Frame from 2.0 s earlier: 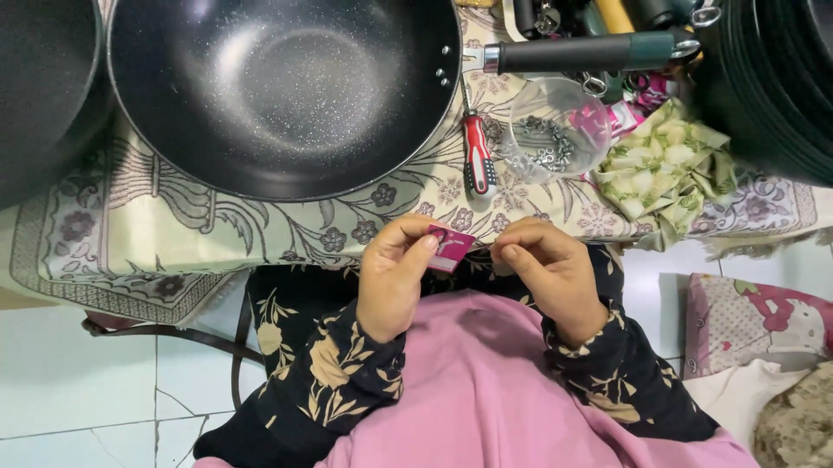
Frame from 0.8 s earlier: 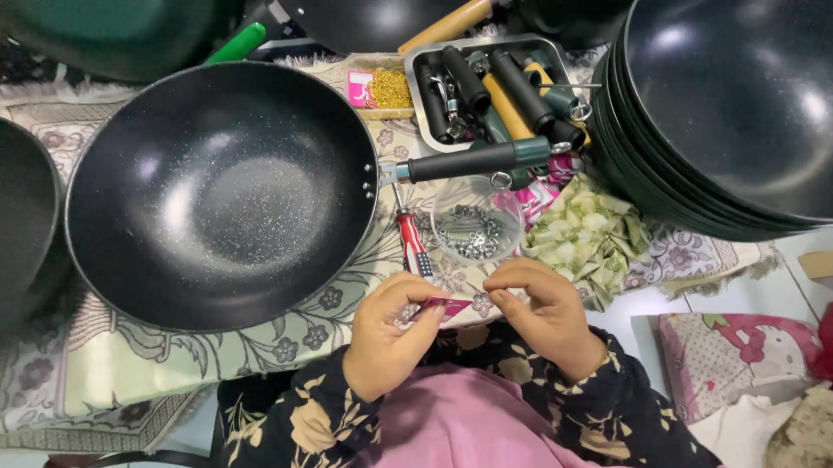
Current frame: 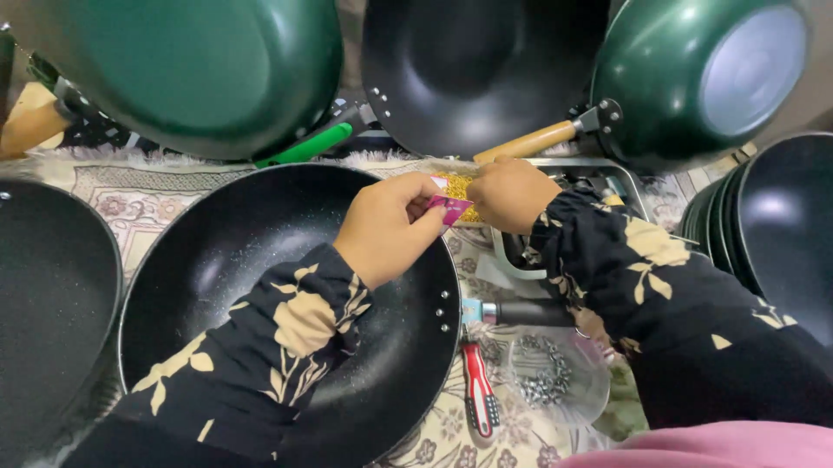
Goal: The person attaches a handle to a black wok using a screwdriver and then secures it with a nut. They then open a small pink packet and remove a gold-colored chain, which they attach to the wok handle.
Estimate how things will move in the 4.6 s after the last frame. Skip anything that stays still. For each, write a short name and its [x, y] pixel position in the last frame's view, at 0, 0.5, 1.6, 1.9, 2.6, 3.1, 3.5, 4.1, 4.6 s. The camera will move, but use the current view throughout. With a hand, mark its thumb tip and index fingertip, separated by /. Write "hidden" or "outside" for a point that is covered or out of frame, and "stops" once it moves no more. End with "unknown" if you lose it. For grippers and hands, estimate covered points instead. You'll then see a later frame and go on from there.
small pink tag: [450, 208] [437, 205] [448, 435] outside outside outside outside outside outside
short gold bead chain: hidden hidden [525, 291] [507, 405] [467, 417] [480, 419] [487, 427] [507, 466] outside
left hand: [438, 216]/[439, 211] [426, 209]/[430, 205] [432, 435]/[440, 432] outside outside outside outside outside/[469, 466] outside
right hand: [483, 204]/[485, 202] [480, 201]/[477, 192] [544, 286]/[538, 285] [521, 411]/[514, 402] [477, 413]/[465, 411] [488, 413]/[477, 417] [505, 430]/[497, 416] outside/[525, 445] outside

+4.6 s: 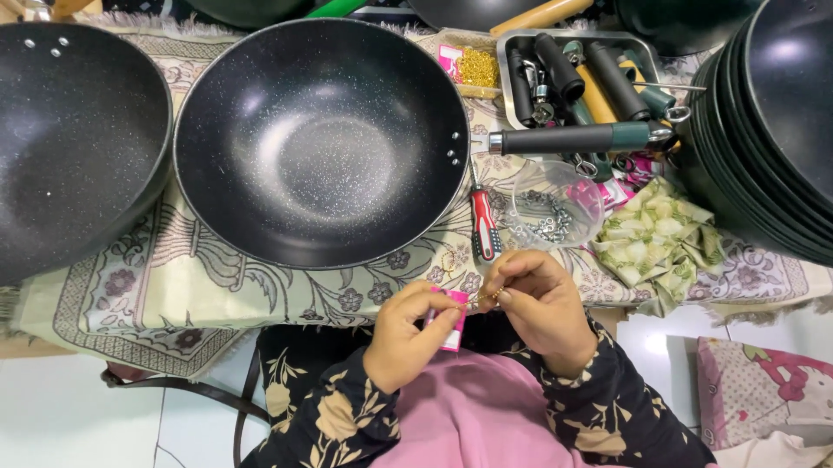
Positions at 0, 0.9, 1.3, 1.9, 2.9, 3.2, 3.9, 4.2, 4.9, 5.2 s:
small pink tag: [450, 320] [414, 299] [416, 301] [426, 208] [451, 284] [455, 294] [440, 303] [451, 305] [473, 315] [473, 316]
short gold bead chain: [489, 299] [427, 302] [431, 300] [448, 209] [468, 299] [472, 306] [478, 299] [488, 289] stops
left hand: [453, 315]/[458, 313] [422, 307]/[422, 301] [424, 306]/[422, 300] [446, 216]/[443, 212] [467, 304]/[467, 294] [468, 318]/[470, 304] [435, 311]/[454, 288] [446, 315]/[446, 265] [466, 322]/[470, 279] [467, 322]/[473, 279]
right hand: [499, 298]/[509, 273] [442, 285]/[429, 258] [436, 295]/[436, 288] [484, 113]/[469, 106] [469, 316]/[466, 268] [480, 307]/[470, 280] [491, 306]/[486, 298] [498, 301]/[496, 292] [492, 296]/[494, 289] [491, 296]/[490, 290]

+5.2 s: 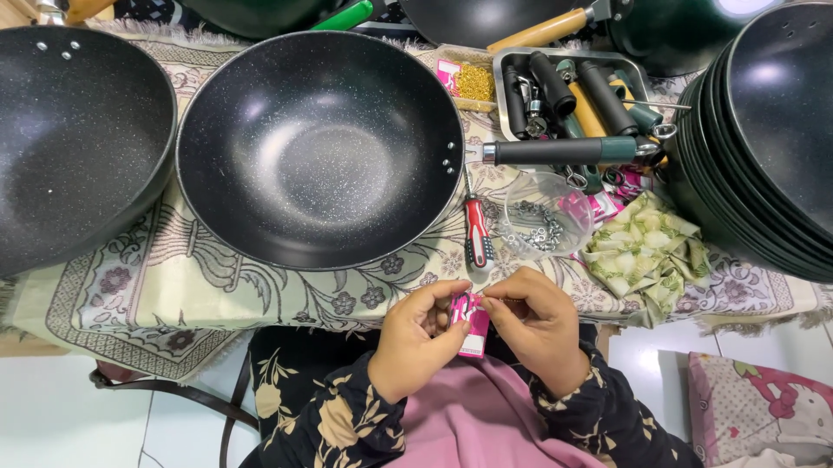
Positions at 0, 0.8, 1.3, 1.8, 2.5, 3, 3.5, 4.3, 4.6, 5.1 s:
left hand: [462, 330]/[469, 287] [461, 329]/[467, 287] [460, 327]/[464, 287] [457, 328]/[462, 287] [454, 327]/[459, 285] stops
right hand: [487, 304]/[486, 298] [485, 308]/[483, 300] [482, 307]/[479, 299] [479, 307]/[476, 299] [478, 308]/[475, 300] [475, 308]/[472, 300] [475, 307]/[471, 299] [473, 309]/[470, 301] [472, 307]/[469, 301] [472, 306]/[470, 295]

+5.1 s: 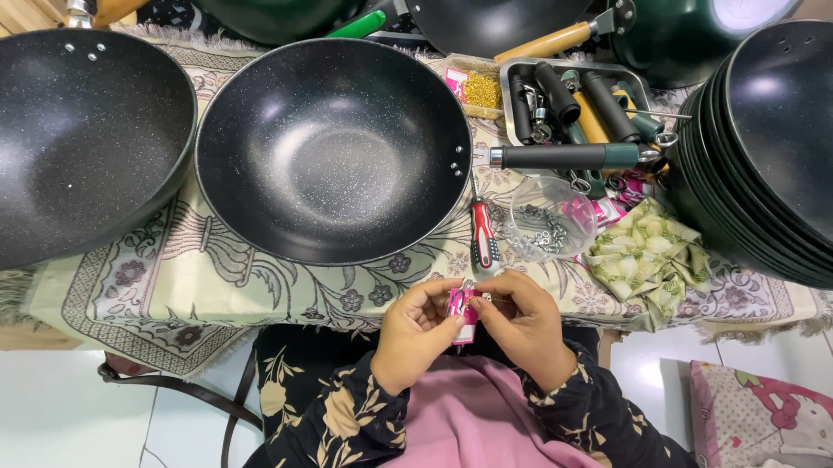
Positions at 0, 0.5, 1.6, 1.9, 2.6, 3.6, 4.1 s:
small pink tag: [462, 315] [461, 320] [465, 323] [465, 324] [476, 345] [481, 360] [485, 360]
short gold bead chain: [474, 295] [474, 293] [472, 301] [474, 305] [487, 324] [490, 350] [494, 348]
left hand: [458, 324]/[460, 285] [457, 322]/[461, 287] [459, 326]/[463, 287] [460, 328]/[466, 290] [471, 348]/[476, 308] [477, 370]/[486, 334] [481, 366]/[486, 330]
right hand: [478, 304]/[476, 293] [481, 302]/[479, 294] [482, 310]/[479, 303] [481, 313]/[480, 307] [495, 333]/[496, 329] [497, 357]/[497, 355] [502, 357]/[501, 353]

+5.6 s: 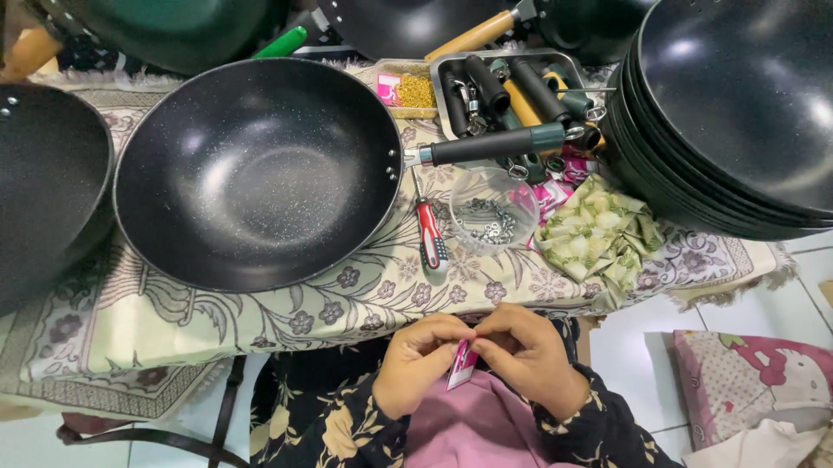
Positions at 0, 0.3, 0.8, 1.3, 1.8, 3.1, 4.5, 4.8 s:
small pink tag: [462, 363] [453, 364] [442, 351] [467, 343] [463, 352] [451, 333] [451, 354] [449, 351]
short gold bead chain: [470, 341] [459, 340] [447, 331] [450, 348] [449, 345] [443, 330] [438, 347] [436, 346]
left hand: [457, 353]/[469, 339] [450, 351]/[453, 340] [421, 340]/[429, 329] [440, 351]/[445, 343] [437, 347]/[441, 339] [418, 326]/[415, 325] [409, 338]/[405, 340] [407, 337]/[401, 341]
right hand: [478, 346]/[478, 337] [464, 348]/[467, 338] [459, 339]/[450, 323] [454, 360]/[451, 322] [450, 375]/[447, 320] [482, 347]/[463, 335] [478, 366]/[462, 372] [469, 365]/[459, 368]

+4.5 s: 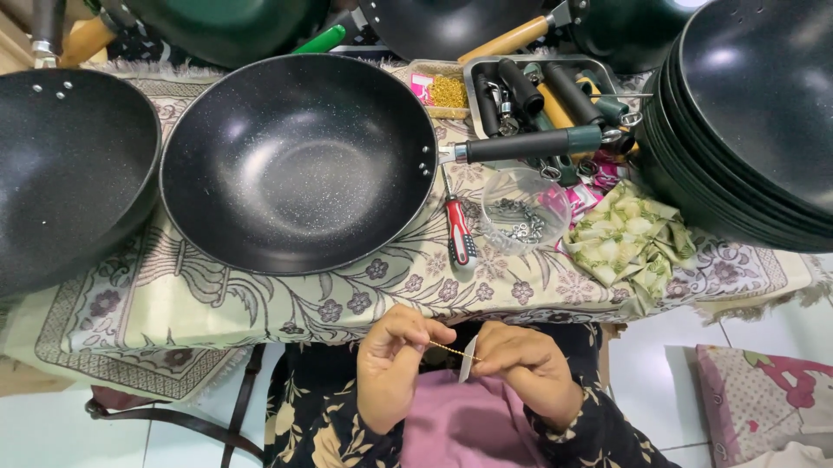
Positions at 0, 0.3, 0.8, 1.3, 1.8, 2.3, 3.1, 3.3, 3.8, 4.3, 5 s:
small pink tag: [467, 359] [466, 355] [458, 357] [459, 357] [467, 352] [469, 358] [503, 317] [503, 318] [499, 336] [489, 329] [483, 343]
short gold bead chain: [454, 351] [453, 350] [447, 349] [449, 350] [454, 348] [462, 355] [491, 308] [490, 315] [486, 328] [483, 321] [477, 323]
left hand: [426, 340]/[422, 343] [424, 340]/[418, 343] [422, 339]/[418, 341] [420, 338]/[416, 340] [421, 341]/[419, 343] [428, 346]/[428, 346] [458, 309]/[468, 301] [462, 316]/[470, 309] [459, 311]/[462, 302] [454, 318]/[453, 310] [470, 324]/[473, 317]
right hand: [494, 372]/[479, 377] [485, 371]/[476, 373] [482, 381]/[473, 375] [480, 382]/[472, 373] [485, 376]/[482, 368] [486, 363]/[484, 353] [519, 306]/[512, 295] [515, 317]/[514, 305] [505, 325]/[504, 311] [512, 321]/[508, 311] [482, 332]/[481, 316]

